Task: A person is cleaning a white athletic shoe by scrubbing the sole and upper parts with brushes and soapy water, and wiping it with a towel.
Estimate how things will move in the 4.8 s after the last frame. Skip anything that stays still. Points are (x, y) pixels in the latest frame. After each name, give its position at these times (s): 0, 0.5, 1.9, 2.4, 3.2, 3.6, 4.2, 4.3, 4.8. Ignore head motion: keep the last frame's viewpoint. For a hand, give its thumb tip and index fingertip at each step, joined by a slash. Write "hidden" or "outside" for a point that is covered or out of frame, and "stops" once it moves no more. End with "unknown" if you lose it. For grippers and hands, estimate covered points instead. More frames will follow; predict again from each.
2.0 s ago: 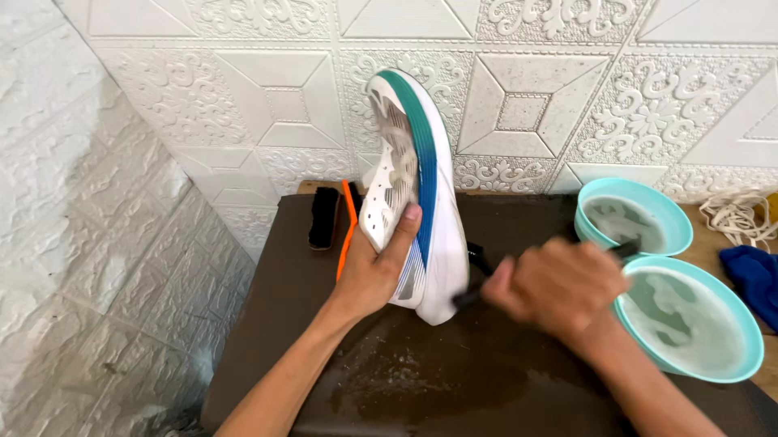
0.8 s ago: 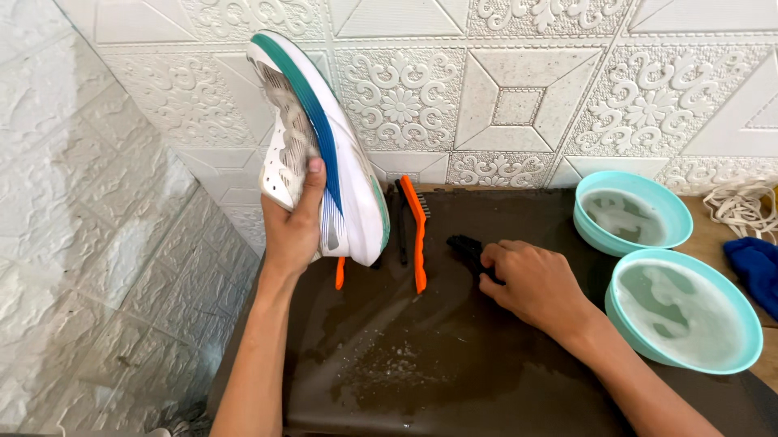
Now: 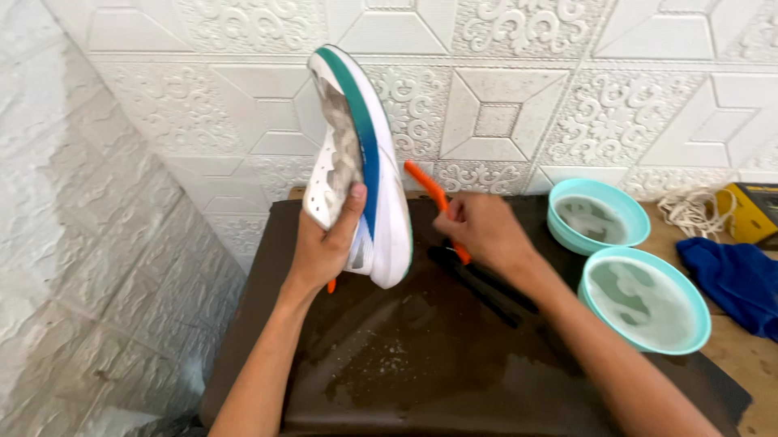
white athletic shoe with teal and blue stripe: (361, 168) (382, 179) (405, 194) (412, 197) (417, 205) (418, 205) (414, 202) stops
orange scrub brush: (444, 209) (698, 248) (504, 227) (507, 218) (491, 242) (504, 204) (500, 202) (488, 244) (499, 199)
left hand: (362, 184)/(371, 178) (384, 205)/(379, 172) (408, 210)/(416, 184) (416, 211)/(431, 214) (412, 220)/(427, 193) (417, 225)/(429, 197) (412, 225)/(424, 198) (413, 217)/(428, 189) (409, 224)/(420, 202)
right hand: (439, 222)/(453, 227) (715, 259)/(732, 252) (487, 183)/(511, 225) (497, 178)/(516, 217) (479, 199)/(498, 244) (504, 168)/(516, 214) (502, 166)/(516, 211) (477, 199)/(499, 245) (502, 164)/(514, 210)

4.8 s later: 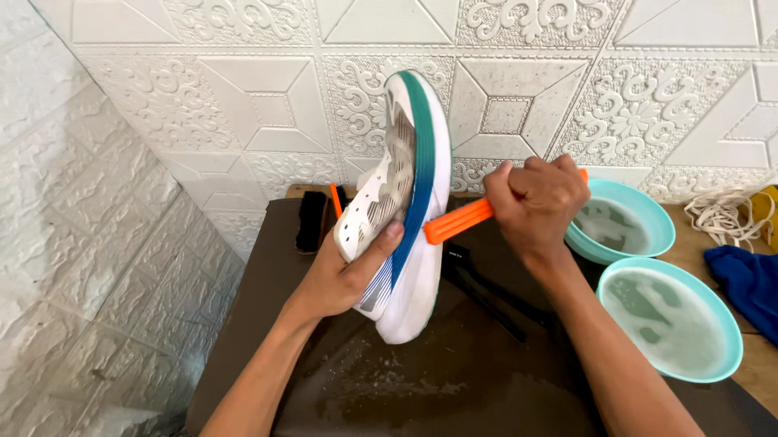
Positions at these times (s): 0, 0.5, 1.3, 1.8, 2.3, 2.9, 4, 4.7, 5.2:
white athletic shoe with teal and blue stripe: (404, 206) (392, 198) (377, 176) (407, 204) (413, 211) (395, 201) (385, 194) (393, 207) (384, 212)
orange scrub brush: (502, 205) (486, 244) (496, 202) (499, 244) (508, 211) (494, 211) (483, 218) (483, 212) (470, 221)
left hand: (399, 234)/(412, 209) (395, 210)/(410, 217) (376, 218)/(389, 210) (407, 230)/(421, 218) (412, 234)/(428, 236) (397, 238)/(402, 228) (397, 228)/(401, 190) (413, 228)/(423, 206) (391, 245)/(398, 218)
right hand: (506, 166)/(519, 217) (470, 200)/(495, 234) (490, 166)/(511, 219) (496, 192)/(523, 230) (512, 167)/(523, 218) (489, 181)/(499, 228) (454, 228)/(478, 218) (476, 173)/(500, 219) (460, 177)/(487, 217)

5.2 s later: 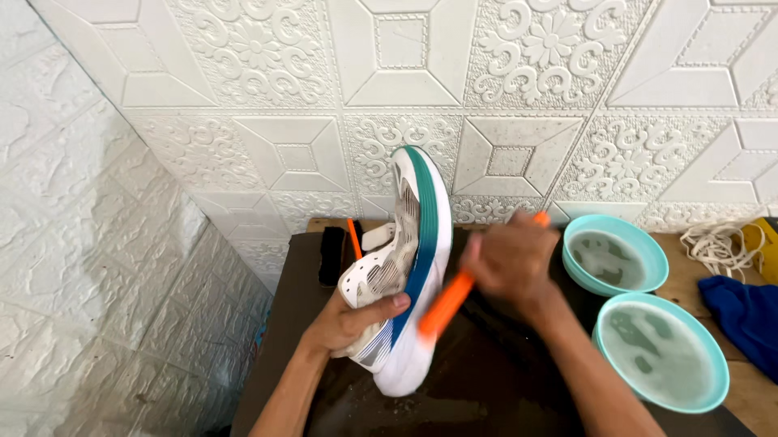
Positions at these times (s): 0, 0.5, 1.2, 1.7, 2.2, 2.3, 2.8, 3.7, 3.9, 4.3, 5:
white athletic shoe with teal and blue stripe: (406, 269) (398, 270) (386, 245) (378, 246) (382, 243) (383, 242) (405, 255) (425, 255) (425, 264) (414, 255) (390, 245)
orange scrub brush: (480, 271) (518, 239) (653, 253) (688, 317) (697, 369) (702, 372) (628, 330) (482, 275) (502, 254) (496, 265) (479, 286)
left hand: (413, 298)/(418, 274) (409, 294)/(413, 261) (398, 265)/(381, 227) (378, 258)/(370, 228) (386, 257)/(365, 221) (387, 258)/(363, 221) (412, 265)/(390, 223) (427, 283)/(427, 240) (424, 283)/(421, 234) (423, 273)/(417, 232) (404, 252)/(389, 219)
right hand: (471, 233)/(495, 265) (528, 205)/(532, 241) (666, 268)/(660, 253) (708, 339)/(698, 316) (726, 404)/(716, 362) (729, 408)/(717, 372) (635, 341)/(615, 313) (454, 250)/(483, 272) (485, 218)/(508, 249) (474, 233)/(498, 263) (438, 283)/(462, 300)

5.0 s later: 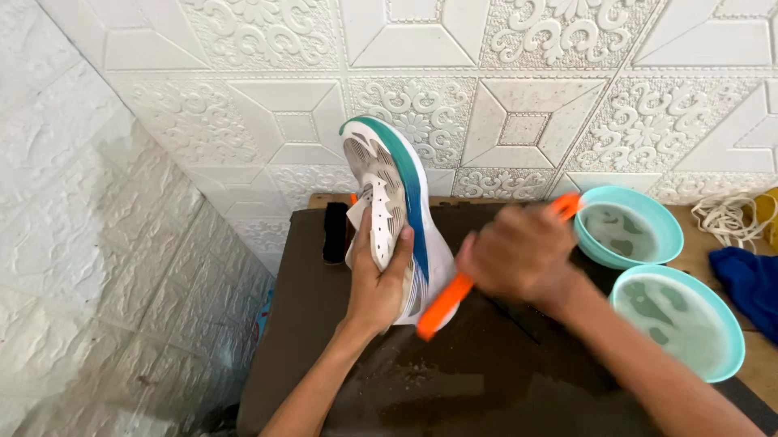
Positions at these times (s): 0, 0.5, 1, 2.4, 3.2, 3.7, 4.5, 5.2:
white athletic shoe with teal and blue stripe: (397, 222) (379, 221) (384, 196) (355, 209) (385, 219) (375, 223) (326, 242) (318, 269)
orange scrub brush: (492, 263) (519, 301) (485, 307) (690, 335) (511, 246) (501, 256) (471, 275) (451, 296)
left hand: (413, 229)/(396, 194) (376, 216)/(357, 185) (440, 276)/(422, 232) (421, 267)/(412, 266) (444, 285)/(409, 290) (428, 278)/(415, 238) (417, 267)/(400, 254) (407, 292)/(387, 271)
right hand: (449, 261)/(474, 278) (479, 271)/(498, 266) (460, 272)/(478, 256) (707, 353)/(694, 339) (476, 216)/(509, 246) (469, 241)/(491, 251) (470, 284)/(483, 310) (454, 306)/(461, 328)

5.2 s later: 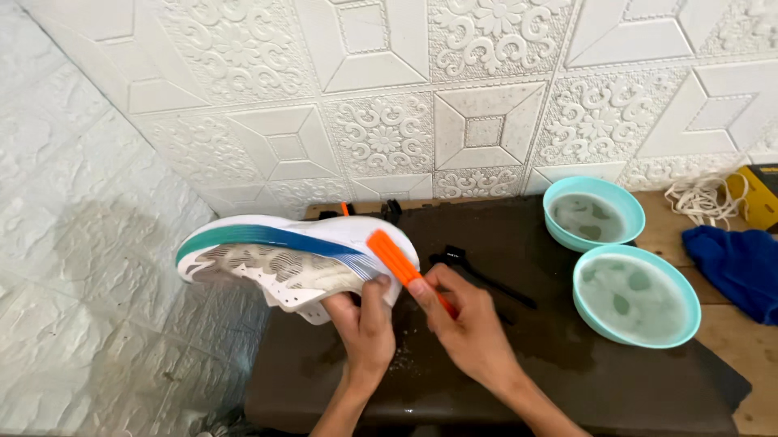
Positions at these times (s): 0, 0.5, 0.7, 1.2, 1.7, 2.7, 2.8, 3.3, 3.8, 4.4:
white athletic shoe with teal and blue stripe: (298, 260) (273, 260) (287, 255) (357, 252) (351, 253) (364, 251) (363, 253) (362, 259) (373, 268) (340, 269)
orange scrub brush: (416, 279) (440, 310) (468, 283) (464, 289) (485, 260) (483, 289) (476, 323) (451, 325) (450, 260) (462, 271)
left hand: (375, 277)/(358, 260) (355, 280)/(330, 267) (355, 282)/(328, 292) (414, 309)/(399, 297) (404, 309)/(389, 297) (395, 325)/(372, 318) (394, 329)/(368, 322) (393, 332)/(375, 325) (389, 351)/(374, 340) (378, 314)/(369, 297)
right hand: (416, 287)/(426, 307) (436, 312)/(454, 327) (476, 292)/(472, 277) (423, 265)/(462, 286) (455, 222)/(486, 256) (439, 263)/(424, 251) (431, 308)/(404, 299) (405, 312)/(448, 311) (416, 234)/(450, 255) (443, 233)/(465, 267)

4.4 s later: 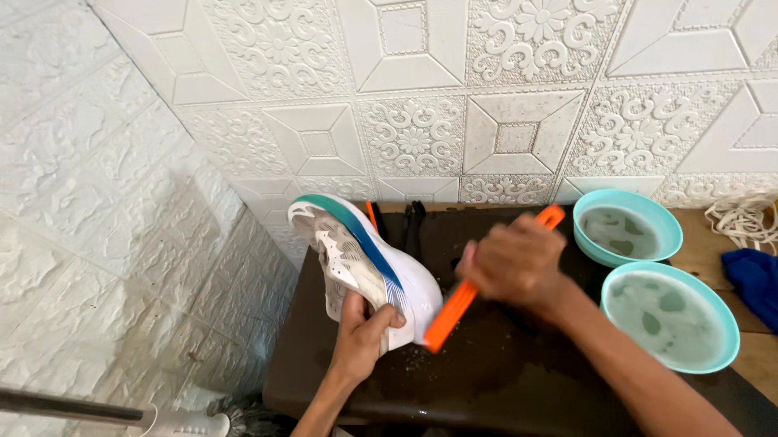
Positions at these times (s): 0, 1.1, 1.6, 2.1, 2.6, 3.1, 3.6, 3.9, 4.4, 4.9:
white athletic shoe with teal and blue stripe: (365, 266) (377, 260) (368, 267) (368, 276) (375, 290) (363, 277) (380, 264) (383, 262) (380, 241) (320, 239)
orange scrub brush: (489, 277) (483, 283) (469, 321) (501, 302) (507, 242) (518, 255) (524, 266) stops
dark blue towel: (754, 282) (754, 282) (754, 282) (754, 282) (754, 282) (754, 282) (754, 282) outside (470, 294) (507, 316)
left hand: (399, 313)/(391, 296) (421, 324)/(403, 313) (409, 312)/(395, 301) (396, 325)/(389, 295) (388, 356)/(389, 313) (382, 340)/(377, 304) (405, 327)/(391, 285) (415, 317)/(404, 290) (433, 306)/(433, 276) (380, 287)/(365, 273)
right hand: (471, 238)/(492, 273) (458, 253)/(482, 280) (446, 291)/(473, 319) (498, 254)/(520, 293) (499, 204)/(512, 244) (518, 268)/(527, 267) (767, 275)/outside outside (459, 318)/(450, 259) (525, 323)/(511, 289)

